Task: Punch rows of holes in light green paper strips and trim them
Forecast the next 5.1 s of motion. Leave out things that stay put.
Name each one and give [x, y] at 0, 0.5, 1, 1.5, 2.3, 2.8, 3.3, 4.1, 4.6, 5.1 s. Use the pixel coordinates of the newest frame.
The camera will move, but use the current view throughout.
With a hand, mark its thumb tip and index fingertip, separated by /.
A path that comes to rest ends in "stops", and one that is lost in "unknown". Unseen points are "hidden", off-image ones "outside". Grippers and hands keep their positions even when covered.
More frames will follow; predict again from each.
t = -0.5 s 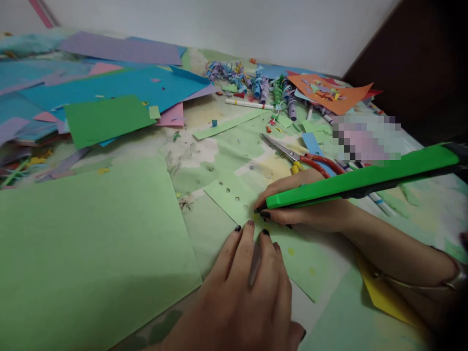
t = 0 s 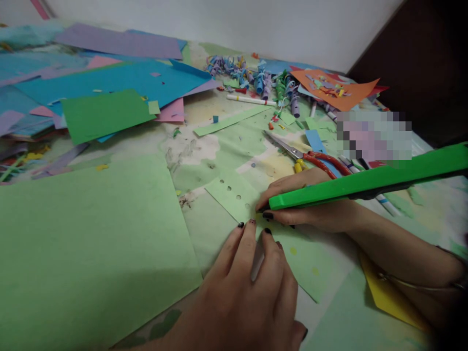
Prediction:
light green paper strip with punched holes: [260, 227] [260, 227] [259, 226] [259, 224] [269, 228] [268, 228] [269, 227] [265, 225] stops
left hand: [296, 311]/[284, 256] [297, 312]/[284, 258] [298, 315]/[284, 259] [295, 319]/[281, 258] [254, 226]/[258, 187] [252, 222]/[260, 202] [251, 222]/[259, 203] [252, 227]/[249, 197] stops

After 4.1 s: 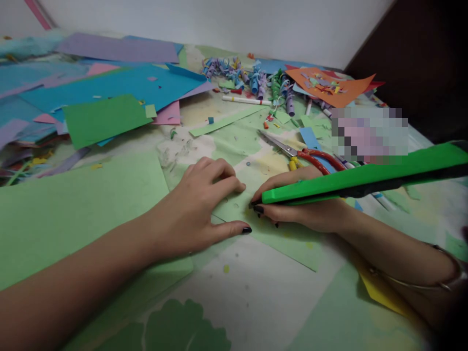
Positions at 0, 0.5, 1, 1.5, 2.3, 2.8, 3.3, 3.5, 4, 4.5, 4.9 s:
green and black utility knife: [346, 183] [342, 185] [342, 185] [341, 186] [342, 189] [348, 190] [344, 185] [345, 187] [346, 187] [338, 194] [337, 199]
light green paper strip with punched holes: [258, 221] [257, 223] [257, 223] [257, 223] [257, 224] [256, 221] [244, 215] [244, 216] [243, 214] [228, 226] [229, 225]
left hand: [246, 223]/[244, 195] [247, 224]/[245, 195] [247, 225]/[244, 196] [247, 224]/[246, 195] [246, 223]/[242, 195] [246, 225]/[238, 198] [232, 199]/[224, 199] [230, 200]/[223, 200] [227, 196]/[223, 199] [217, 206]/[203, 216] [221, 208]/[201, 217]
right hand: [262, 210]/[256, 211] [259, 210]/[255, 212] [260, 209]/[254, 212] [260, 210]/[254, 212] [260, 208]/[256, 210] [257, 210]/[253, 211] [258, 206]/[261, 213] [258, 208]/[259, 213] [258, 210]/[261, 215] [247, 220]/[245, 222] [251, 217]/[249, 224]

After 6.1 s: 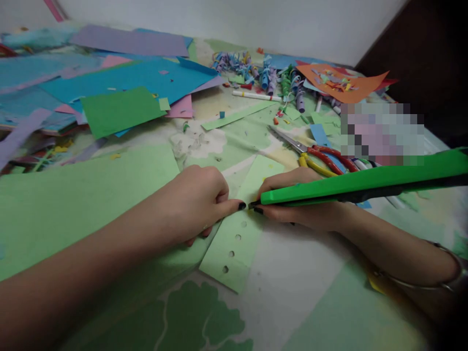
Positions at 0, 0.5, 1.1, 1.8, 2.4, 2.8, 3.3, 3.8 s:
green and black utility knife: [350, 186] [352, 185] [356, 191] [364, 177] [366, 187] [365, 192] [363, 193] [362, 197]
light green paper strip with punched holes: [244, 216] [246, 217] [249, 216] [258, 217] [263, 219] stops
left hand: [244, 208]/[212, 227] [239, 207]/[212, 231] [241, 241]/[262, 185] [268, 249]/[261, 184] [255, 236]/[254, 217] [255, 236]/[259, 213] stops
right hand: [263, 209]/[259, 212] [262, 206]/[264, 211] [263, 203]/[264, 208] [269, 192]/[281, 204] [269, 207]/[271, 212] [269, 207]/[270, 212] [270, 208]/[270, 214] [271, 206]/[276, 212]

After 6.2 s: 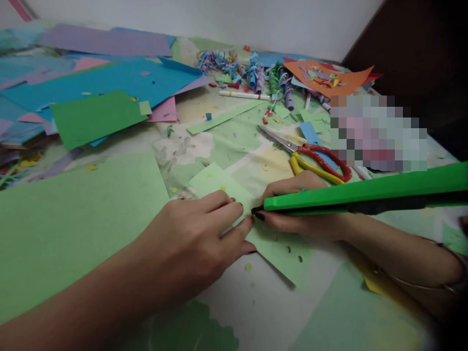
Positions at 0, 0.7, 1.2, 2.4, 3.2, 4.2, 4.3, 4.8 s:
green and black utility knife: [354, 196] [358, 196] [356, 200] [356, 188] [357, 193] [366, 206] [360, 188] [355, 185]
light green paper strip with punched holes: [254, 221] [251, 217] [253, 217] [246, 222] [246, 216] [239, 236] [238, 241] [236, 246]
left hand: [250, 240]/[247, 225] [258, 243]/[249, 226] [253, 235]/[249, 231] [246, 245]/[236, 224] [241, 241]/[244, 233] [235, 223]/[224, 224] [236, 225]/[234, 223] [231, 228]/[239, 234]

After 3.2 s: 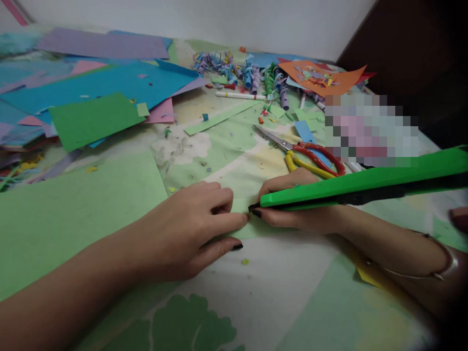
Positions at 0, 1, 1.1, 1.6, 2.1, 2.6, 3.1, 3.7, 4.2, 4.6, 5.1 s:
green and black utility knife: [347, 187] [355, 200] [350, 183] [345, 180] [351, 185] [341, 180] [349, 180] [354, 188] [360, 184] [403, 163] [381, 188]
light green paper strip with punched holes: [242, 213] [236, 231] [234, 236] [233, 242] [239, 221] [238, 220] [234, 232] [237, 233] [235, 234] [237, 233] [248, 240]
left hand: [237, 236]/[241, 230] [231, 219]/[221, 221] [232, 221]/[231, 219] [228, 224]/[236, 230] [223, 226]/[235, 217] [245, 254]/[240, 242] [239, 237]/[236, 229] [238, 233]/[236, 234] [234, 228]/[228, 233] [228, 216]/[231, 200] [243, 250]/[247, 241]
right hand: [261, 211]/[262, 216] [260, 210]/[260, 215] [259, 210]/[259, 213] [261, 209]/[259, 211] [260, 209]/[259, 212] [260, 211]/[258, 212] [259, 206]/[261, 210] [259, 205]/[260, 210] [261, 202]/[268, 208] [279, 183]/[286, 193] [272, 192]/[273, 194]

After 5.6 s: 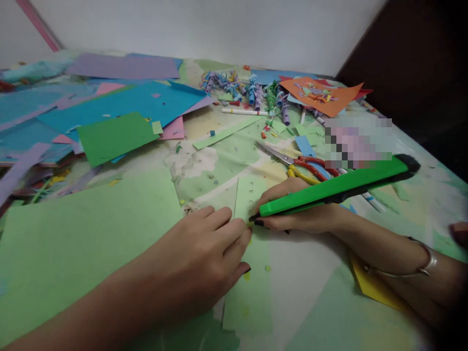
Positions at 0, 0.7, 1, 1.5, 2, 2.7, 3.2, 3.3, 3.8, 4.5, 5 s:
green and black utility knife: [329, 193] [339, 202] [345, 203] [344, 202] [343, 204] [345, 207] [326, 241] [316, 247] [334, 249] [295, 221] [273, 228]
light green paper strip with punched holes: [252, 248] [252, 246] [253, 246] [253, 246] [252, 245] [252, 246] [252, 249] [253, 246] [249, 228] [245, 223] [244, 222]
left hand: [247, 260]/[245, 241] [247, 260]/[246, 244] [247, 261]/[245, 246] [247, 262]/[247, 242] [248, 262]/[245, 243] [246, 260]/[246, 244] [263, 240]/[235, 209] [273, 249]/[237, 219] [228, 209]/[221, 205] [255, 227]/[234, 183] [252, 221]/[231, 179]
right hand: [262, 223]/[258, 223] [261, 219]/[260, 225] [261, 219]/[261, 224] [260, 220]/[262, 226] [260, 219]/[261, 226] [260, 220]/[261, 226] [268, 197]/[259, 197] [274, 193]/[266, 198] [293, 187]/[280, 182] [287, 177]/[280, 182] [282, 177]/[271, 173]

